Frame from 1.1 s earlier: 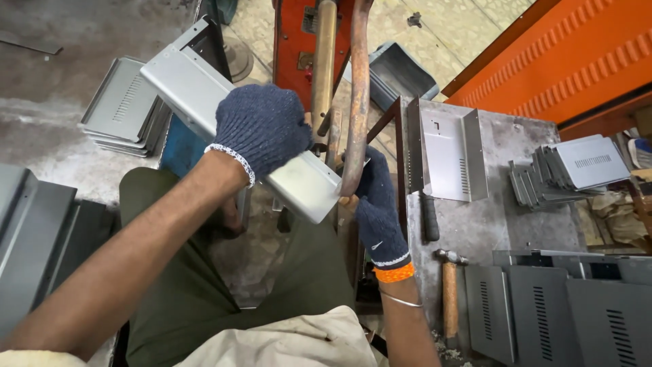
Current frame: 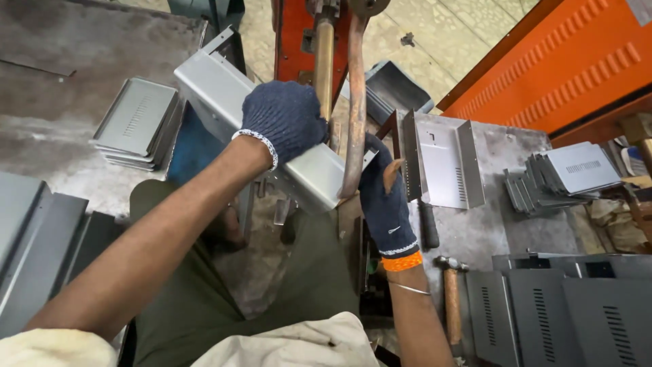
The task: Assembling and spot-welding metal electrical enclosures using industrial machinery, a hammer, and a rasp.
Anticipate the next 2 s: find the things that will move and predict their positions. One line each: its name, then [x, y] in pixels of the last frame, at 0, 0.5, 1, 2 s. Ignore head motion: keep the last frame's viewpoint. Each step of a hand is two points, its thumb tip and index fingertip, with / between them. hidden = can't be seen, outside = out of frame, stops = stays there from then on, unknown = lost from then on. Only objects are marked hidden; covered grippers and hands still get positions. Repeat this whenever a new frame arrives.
grey sheet-metal enclosure: [270, 127] [277, 134] [267, 188] outside
left hand: [321, 125]/[305, 122] [325, 130]/[308, 126] [325, 166]/[300, 176] outside
right hand: [392, 157]/[364, 140] [380, 171]/[367, 154] [399, 196]/[371, 180] outside

